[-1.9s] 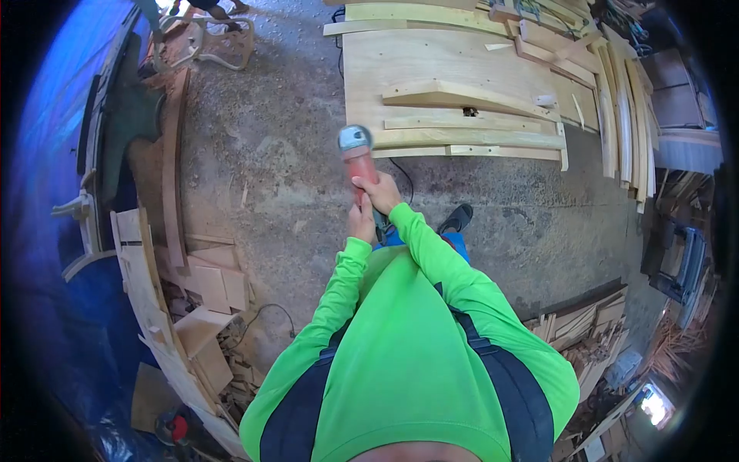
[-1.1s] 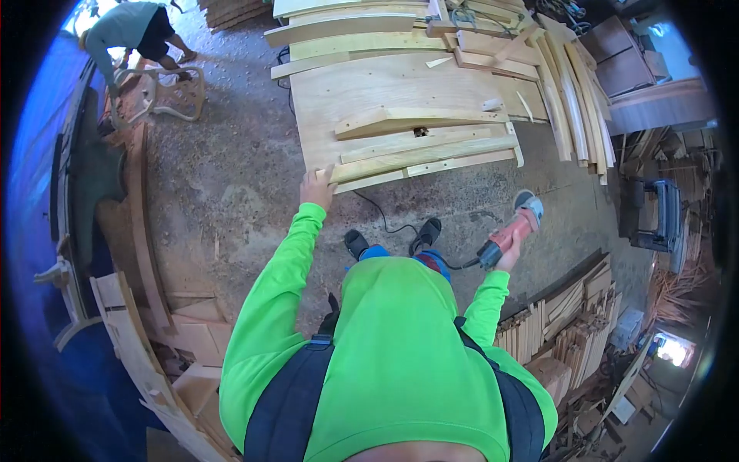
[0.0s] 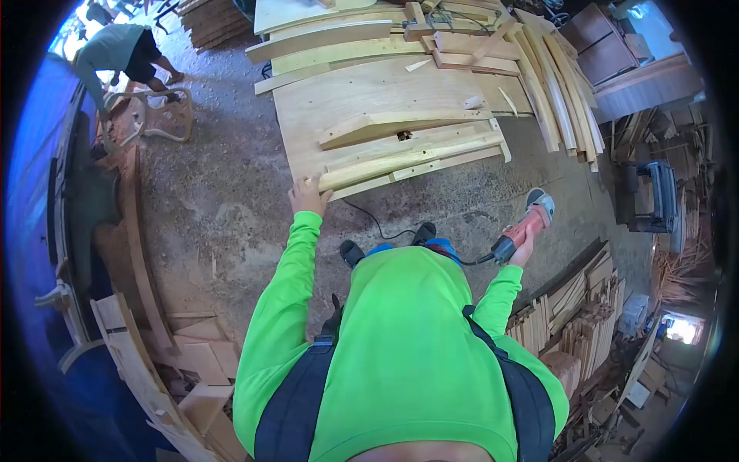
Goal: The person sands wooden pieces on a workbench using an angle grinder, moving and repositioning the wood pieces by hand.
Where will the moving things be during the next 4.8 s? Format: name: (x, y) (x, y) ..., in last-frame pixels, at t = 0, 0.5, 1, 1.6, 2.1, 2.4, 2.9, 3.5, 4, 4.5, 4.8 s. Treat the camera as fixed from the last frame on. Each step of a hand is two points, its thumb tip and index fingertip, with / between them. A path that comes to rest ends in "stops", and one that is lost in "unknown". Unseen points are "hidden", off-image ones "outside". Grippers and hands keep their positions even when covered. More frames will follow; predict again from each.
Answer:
red angle grinder: (524, 228) (538, 240) (545, 241) (553, 203) (537, 221) (534, 223) (539, 206) (576, 223) (579, 261) (589, 256) (593, 240)
pale rounded wooden piece: (410, 158) (430, 160) (455, 159) (386, 88) (391, 94) (397, 106) (401, 106) (394, 109) stops
knotty curved wooden piece: (538, 95) (538, 95) (538, 95) (538, 95) (538, 95) (538, 95) (538, 95) (538, 95) (537, 96) (551, 108) (567, 89)
left hand: (332, 191)/(317, 175) (355, 203)/(342, 181) (394, 197)/(381, 175) (320, 122)/(314, 103) (321, 121)/(318, 108) (328, 128)/(330, 113) (332, 121)/(331, 116) (428, 85)/(420, 76) (539, 102)/(526, 98) (547, 98)/(547, 109) (566, 94)/(563, 96)
right hand: (532, 226)/(517, 224) (543, 241)/(529, 237) (551, 241)/(537, 238) (558, 203)/(547, 202) (542, 220)/(528, 220) (540, 221)/(528, 221) (544, 204)/(532, 205) (579, 222)/(570, 221) (582, 261)/(574, 258) (594, 255)/(585, 253) (598, 240)/(590, 239)

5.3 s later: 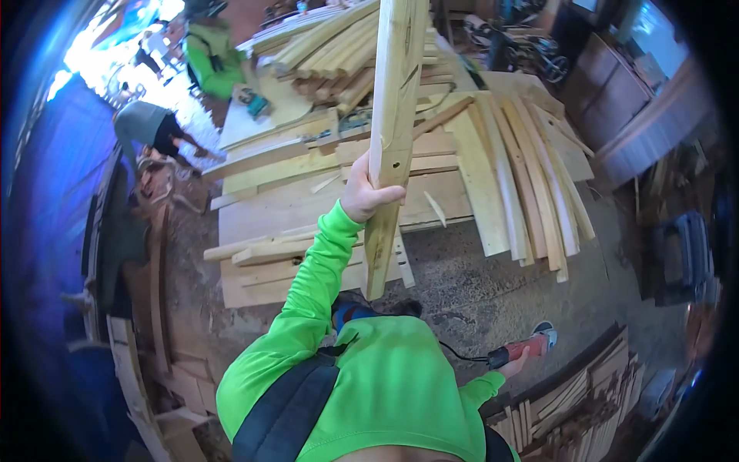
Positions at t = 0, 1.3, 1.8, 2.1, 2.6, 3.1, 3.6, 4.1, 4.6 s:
red angle grinder: (523, 349) (424, 412) (435, 440) (457, 414) (493, 382) (460, 330) (290, 320) (259, 319) (246, 315)
knotty curved wooden piece: (391, 144) (296, 286) (307, 279) stops
left hand: (402, 188)/(403, 155) (277, 297)/(280, 281) (291, 280)/(290, 273) (300, 293)/(301, 278) (304, 289)/(306, 274) (304, 297)/(295, 281) (129, 398)/(130, 392) (107, 375)/(106, 362) (233, 332)/(244, 329)
right hand: (529, 346)/(520, 342) (428, 415)/(423, 405) (438, 444)/(438, 433) (462, 417)/(456, 408) (497, 384)/(488, 377) (464, 336)/(449, 327) (287, 326)/(290, 321) (256, 325)/(262, 324) (244, 319)/(248, 318)

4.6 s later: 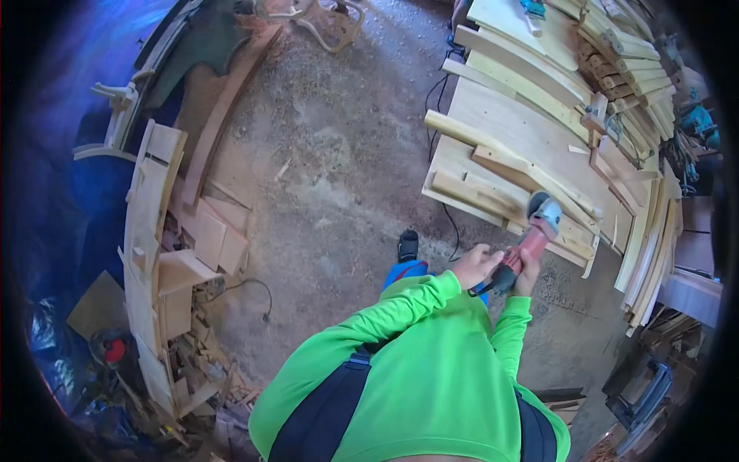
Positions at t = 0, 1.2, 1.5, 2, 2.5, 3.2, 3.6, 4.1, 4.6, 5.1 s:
red angle grinder: (528, 246) (434, 219) (477, 230) (484, 233) (471, 227) (458, 220) (506, 244) (538, 259) (557, 268) (577, 273)
left hand: (498, 255)/(488, 250) (430, 240)/(427, 242) (462, 247)/(457, 248) (472, 251)/(467, 250) (463, 247)/(461, 247) (456, 238)/(453, 245) (498, 266)/(494, 263) (532, 279)/(526, 274) (556, 288)/(551, 283) (572, 289)/(564, 285)
right hand: (525, 250)/(516, 246) (423, 223)/(423, 222) (467, 231)/(462, 232) (478, 234)/(472, 235) (467, 232)/(464, 231) (453, 224)/(449, 222) (502, 250)/(497, 252) (537, 265)/(529, 266) (554, 275)/(549, 273) (576, 276)/(569, 276)

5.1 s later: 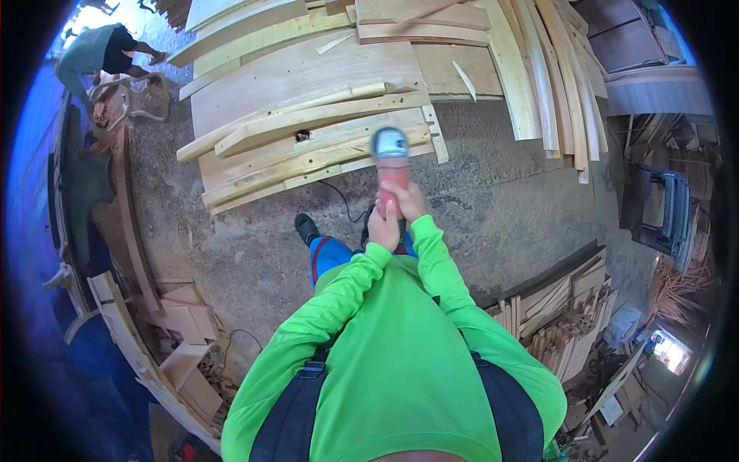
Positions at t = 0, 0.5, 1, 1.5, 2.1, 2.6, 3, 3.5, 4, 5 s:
red angle grinder: (393, 177) (396, 179) (410, 175) (400, 182) (396, 184) (296, 218) (239, 236) (217, 239) (211, 242) (266, 220)
left hand: (392, 201)/(392, 199) (395, 205)/(395, 200) (409, 198)/(407, 195) (400, 209)/(397, 202) (393, 208)/(390, 202) (296, 241)/(302, 234) (240, 257)/(251, 249) (219, 259)/(229, 251) (211, 264)/(222, 253) (263, 245)/(268, 237)
right hand: (386, 183)/(385, 186) (391, 187)/(388, 190) (406, 180)/(403, 182) (395, 193)/(391, 194) (389, 191)/(385, 193) (287, 229)/(291, 224) (234, 248)/(241, 241) (212, 250)/(220, 244) (206, 253)/(213, 247) (257, 230)/(260, 227)

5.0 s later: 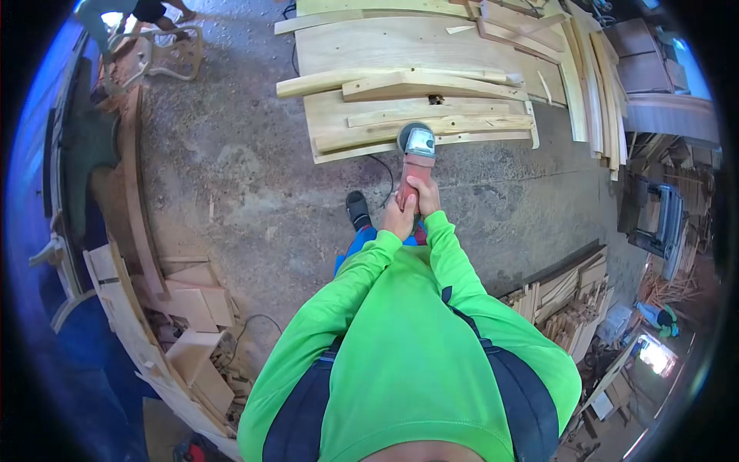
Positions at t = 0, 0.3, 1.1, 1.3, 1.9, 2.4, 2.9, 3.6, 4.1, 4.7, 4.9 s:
red angle grinder: (416, 171) (422, 168) (399, 164) (437, 162) (522, 206) (536, 220) (530, 207) (491, 179) (488, 183) (350, 176) (326, 186)
left hand: (411, 196)/(403, 191) (417, 193)/(408, 187) (397, 189)/(395, 185) (433, 184)/(426, 178) (345, 152)/(343, 127) (340, 155)/(342, 136) (335, 141)/(335, 131) (338, 140)/(313, 130) (340, 150)/(330, 131) (352, 203)/(350, 198) (336, 205)/(339, 205)
right hand: (410, 179)/(404, 178) (420, 173)/(414, 174) (394, 170)/(391, 171) (434, 166)/(428, 167) (531, 203)/(516, 199) (545, 219)/(532, 213) (539, 203)/(526, 199) (494, 175)/(482, 175) (491, 179)/(480, 180) (342, 186)/(344, 182) (321, 192)/(324, 188)

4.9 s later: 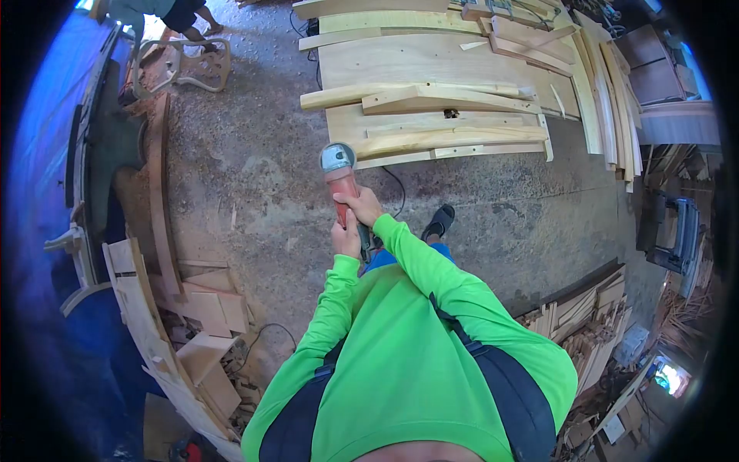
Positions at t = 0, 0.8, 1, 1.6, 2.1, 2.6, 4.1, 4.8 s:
red angle grinder: (344, 192) (349, 190) (416, 175) (454, 178) (507, 171) (547, 163) (538, 169) (498, 174)
left hand: (353, 210)/(356, 211) (357, 208)/(361, 213) (421, 197)/(417, 198) (460, 198)/(456, 201) (515, 191)/(506, 192) (548, 181)/(540, 178) (538, 192)/(523, 185) (496, 198)/(486, 193)
right hand: (339, 196)/(343, 194) (345, 195)/(348, 194) (412, 178)/(409, 181) (456, 183)/(449, 182) (507, 174)/(499, 175) (544, 164)/(536, 166) (534, 174)/(528, 176) (494, 181)/(490, 182)

